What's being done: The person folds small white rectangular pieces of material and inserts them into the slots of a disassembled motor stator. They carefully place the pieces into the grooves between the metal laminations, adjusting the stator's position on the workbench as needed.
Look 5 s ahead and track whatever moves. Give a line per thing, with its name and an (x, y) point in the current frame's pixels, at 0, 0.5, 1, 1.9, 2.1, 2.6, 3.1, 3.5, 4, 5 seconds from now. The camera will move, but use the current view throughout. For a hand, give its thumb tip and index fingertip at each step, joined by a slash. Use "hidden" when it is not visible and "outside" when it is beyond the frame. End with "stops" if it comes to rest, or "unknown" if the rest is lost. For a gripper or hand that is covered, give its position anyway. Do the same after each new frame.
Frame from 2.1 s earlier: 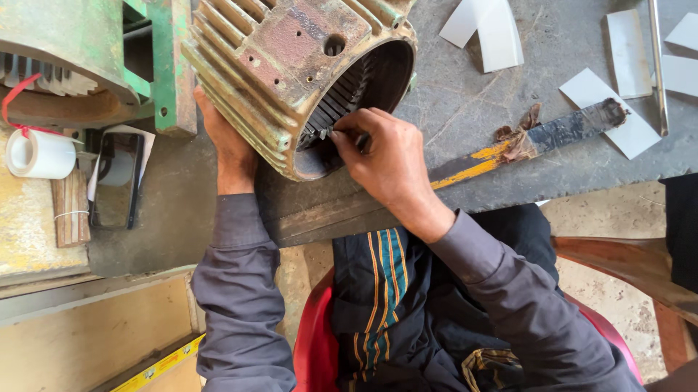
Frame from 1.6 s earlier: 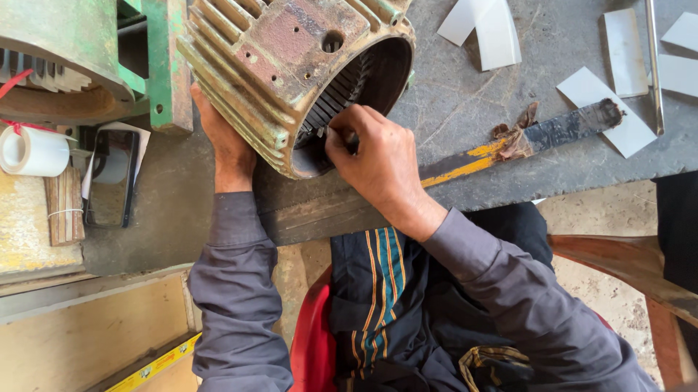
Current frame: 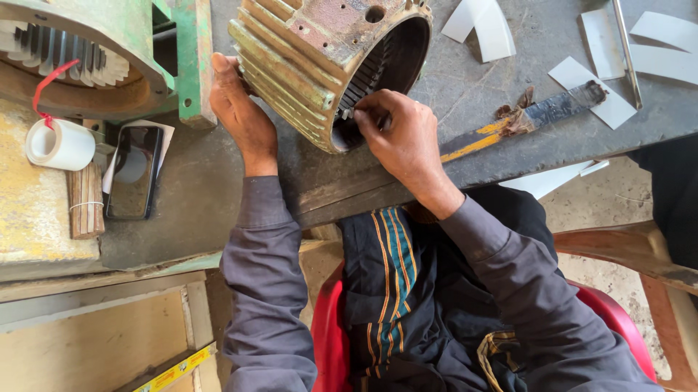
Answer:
small ribbed motor stator: (330, 59) (329, 60) (328, 54) (339, 58) (371, 60) (389, 59) (400, 58) (398, 57) (387, 62) (394, 62)
white folded insulation strip: (350, 113) (348, 114) (350, 126) (350, 126) (350, 126) (345, 140) (347, 141) (347, 142) (347, 143) (372, 136)
left hand: (215, 65)/(261, 67) (217, 66)/(261, 70) (219, 62)/(252, 70) (349, 215)/(339, 191) (311, 198)/(309, 187) (321, 156)/(317, 151) (326, 154)/(319, 153) (326, 156)/(318, 155) (329, 161)/(321, 160) (340, 201)/(307, 162)
right hand: (359, 113)/(362, 106) (356, 112)/(359, 105) (398, 113)/(404, 93) outside outside outside outside outside outside (436, 12)/(395, 16)

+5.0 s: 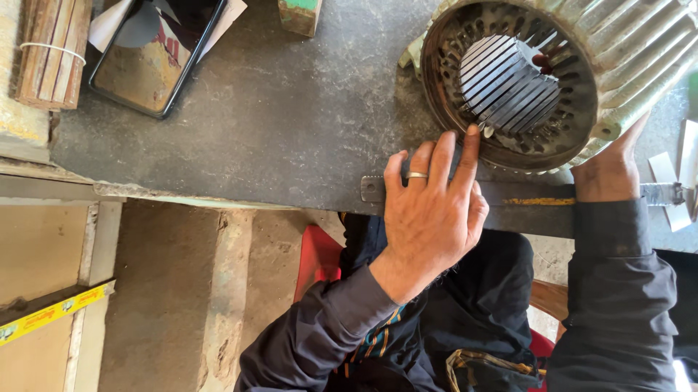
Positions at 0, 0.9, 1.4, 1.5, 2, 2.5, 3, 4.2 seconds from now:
small ribbed motor stator: (551, 68) (546, 65) (549, 63) (552, 62) (547, 56) (542, 41) (529, 52) (526, 18)
white folded insulation strip: (483, 128) (483, 128) (486, 126) (488, 127) (485, 128) (487, 121) (458, 122) (546, 106)
left hand: (473, 189)/(471, 130) (475, 190)/(474, 128) (477, 192)/(480, 126) (479, 192)/(481, 127) (484, 197)/(491, 136) (485, 188)/(495, 127) (474, 171)/(483, 112) outside
right hand: (645, 46)/(593, 24) (633, 45)/(589, 24) (628, 46)/(585, 28) (627, 53)/(587, 37) (601, 54)/(590, 56) (593, 46)/(583, 36) (587, 60)/(574, 50) (556, 135)/(562, 121)

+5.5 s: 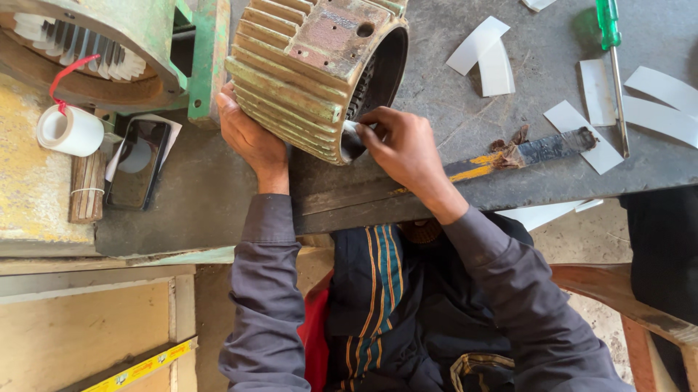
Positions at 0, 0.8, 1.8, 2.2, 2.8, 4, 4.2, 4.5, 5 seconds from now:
small ribbed motor stator: (318, 71) (314, 66) (316, 92) stops
white folded insulation strip: (352, 127) (336, 241) (323, 272) (363, 297) (441, 326) (433, 383) (433, 385) (434, 387) (431, 381)
left hand: (218, 98)/(251, 80) (214, 96)/(246, 78) (331, 290)/(331, 275) (360, 309)/(382, 308) (425, 332)/(452, 354) (445, 391)/(441, 357) outside/(440, 356) outside/(441, 358) (438, 374)/(435, 334)
right hand: (362, 129)/(361, 123) (427, 164)/(431, 134) (332, 304)/(329, 288) (388, 302)/(385, 273) (467, 316)/(461, 293) (459, 366)/(452, 343) (462, 375)/(452, 348) (460, 369)/(454, 349) (458, 352)/(444, 332)

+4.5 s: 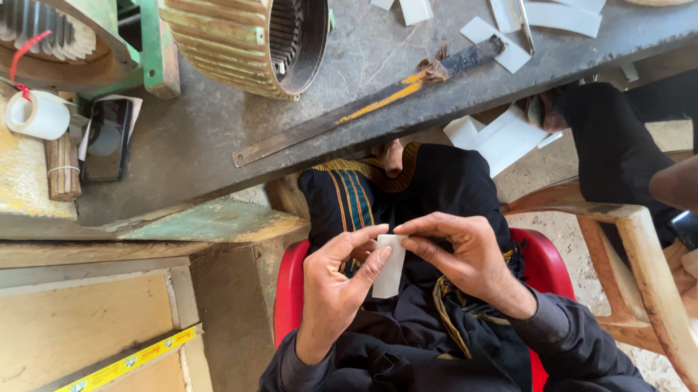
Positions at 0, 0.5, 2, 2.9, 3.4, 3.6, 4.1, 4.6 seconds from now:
white folded insulation strip: (388, 265) (389, 266) (392, 270) (400, 277) (402, 117) (400, 84) (395, 86) (392, 86)
left hand: (387, 252)/(383, 227) (386, 246)/(382, 218) (380, 241)/(387, 245) (396, 262)/(390, 264) (384, 76)/(387, 81) (384, 41)/(393, 49) (377, 52)/(381, 60) (384, 47)/(382, 56)
right hand: (408, 245)/(402, 230) (406, 233)/(396, 224) (399, 239)/(395, 242) (401, 265)/(400, 260) (398, 74)/(395, 79) (390, 40)/(388, 45) (427, 33)/(422, 37) (405, 52)/(404, 59)

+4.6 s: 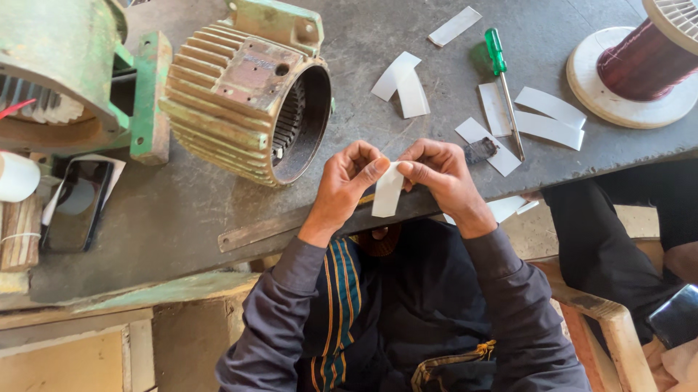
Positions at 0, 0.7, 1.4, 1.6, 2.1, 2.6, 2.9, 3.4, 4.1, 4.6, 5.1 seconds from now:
white folded insulation strip: (388, 189) (395, 192) (399, 192) (399, 192) (390, 190) (389, 192) (388, 193) (388, 195) (391, 197) (401, 203) (397, 194)
left hand: (383, 162)/(380, 165) (391, 166)/(394, 161) (392, 169)/(395, 161) (393, 169)/(394, 159) (389, 167)/(389, 155) (389, 169)/(387, 159) stops

